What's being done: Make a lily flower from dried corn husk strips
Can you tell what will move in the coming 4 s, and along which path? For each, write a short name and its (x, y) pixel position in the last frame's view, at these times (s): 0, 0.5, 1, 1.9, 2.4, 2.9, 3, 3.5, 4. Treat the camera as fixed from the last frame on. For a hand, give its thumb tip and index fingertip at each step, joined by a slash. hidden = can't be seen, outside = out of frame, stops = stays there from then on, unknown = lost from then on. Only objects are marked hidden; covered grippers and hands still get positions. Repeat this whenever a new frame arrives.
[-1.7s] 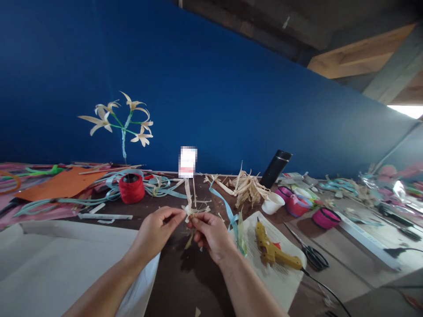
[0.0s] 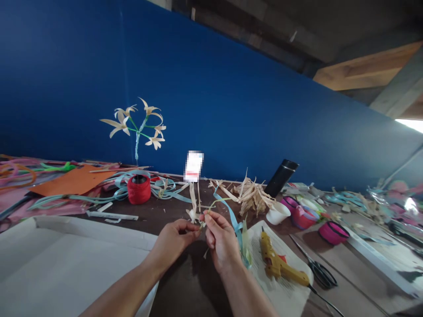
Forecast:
small bundle of corn husk strips: (203, 225) (203, 224) (203, 226) (200, 223) (194, 232) stops
left hand: (201, 231)/(199, 232) (204, 228)/(203, 231) (205, 229)/(205, 235) (200, 227)/(200, 240) (183, 210)/(182, 220) (188, 230)/(185, 236) (187, 232)/(183, 236) (185, 231)/(181, 234) (189, 227)/(186, 231)
right hand: (208, 215)/(206, 214) (208, 216)/(205, 214) (208, 216)/(204, 216) (203, 217)/(202, 219) (191, 229)/(192, 231) (197, 231)/(191, 230) (196, 230)/(191, 231) (192, 231)/(193, 230) (191, 231)/(196, 231)

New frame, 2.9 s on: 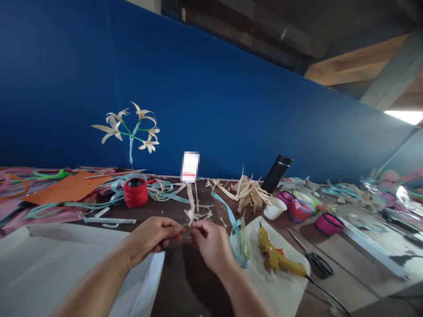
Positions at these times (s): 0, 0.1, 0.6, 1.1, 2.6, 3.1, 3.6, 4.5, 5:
left hand: (185, 229)/(183, 236) (184, 232)/(181, 236) (182, 231)/(179, 234) (186, 227)/(184, 231) (186, 225)/(189, 225) (188, 225)/(183, 221) (190, 229)/(190, 229) (185, 231)/(191, 233) (185, 231)/(187, 237)

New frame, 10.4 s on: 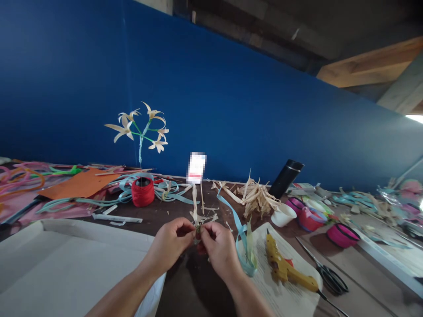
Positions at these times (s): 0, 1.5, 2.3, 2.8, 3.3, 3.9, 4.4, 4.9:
small bundle of corn husk strips: (198, 231) (190, 229) (189, 226) stops
left hand: (196, 232)/(195, 235) (187, 217)/(186, 222) (186, 216)/(184, 221) (187, 216)/(186, 220) (187, 212)/(187, 217) (193, 220)/(192, 222) (194, 223)/(194, 229) (191, 222)/(191, 228)
right hand: (201, 228)/(198, 234) (194, 236)/(193, 236) (193, 238)/(188, 227) (193, 235)/(191, 230) (193, 236)/(191, 230) (195, 235)/(194, 231) (196, 228)/(193, 229) (193, 229)/(190, 232)

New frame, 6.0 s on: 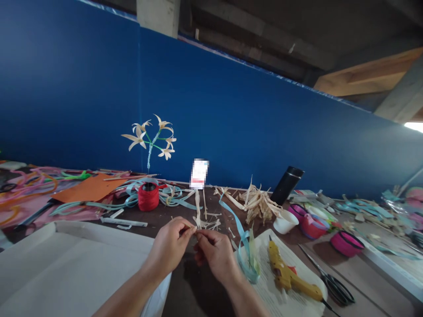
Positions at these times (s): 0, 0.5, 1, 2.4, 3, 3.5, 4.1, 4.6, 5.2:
small bundle of corn husk strips: (197, 230) (196, 230) (199, 231) (202, 233) (202, 234) (200, 239) (197, 241) (196, 239) (198, 236)
left hand: (193, 227)/(195, 232) (193, 225)/(194, 231) (194, 225)/(193, 226) (197, 233)/(205, 223) (199, 236)/(206, 223) (200, 229)/(200, 231) (199, 229)/(194, 239) (198, 227)/(195, 238) (199, 225)/(198, 231)
right hand: (198, 234)/(191, 235) (197, 234)/(191, 235) (202, 231)/(202, 234) (203, 231)/(201, 233) (202, 231)/(199, 232) (196, 239)/(197, 244) (192, 242)/(195, 245) (194, 241)/(191, 240) (202, 231)/(202, 233)

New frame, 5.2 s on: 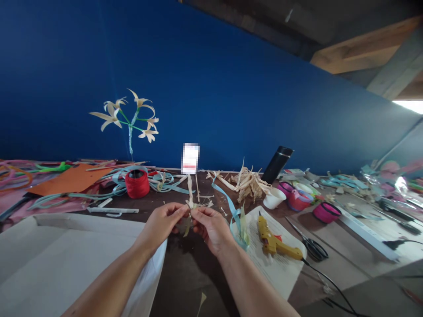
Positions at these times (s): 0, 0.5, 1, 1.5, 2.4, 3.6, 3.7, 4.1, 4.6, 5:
small bundle of corn husk strips: (190, 217) (196, 214) (197, 213) (196, 212) (195, 214) (195, 214) (197, 213) stops
left hand: (189, 206)/(190, 212) (194, 215)/(198, 222) (197, 217)/(195, 220) (196, 218)/(194, 222) (196, 222)/(186, 224) (200, 225)/(193, 222) (200, 224)/(195, 220) (195, 216)/(194, 215) (192, 217)/(193, 220) (198, 216)/(195, 220)
right hand: (193, 212)/(193, 214) (203, 205)/(201, 207) (204, 205)/(203, 208) (199, 207)/(198, 209) (198, 207)/(196, 211) (198, 207)/(198, 210) (199, 206)/(199, 209) (199, 206)/(196, 206) (198, 206)/(196, 206) (203, 204)/(197, 204)

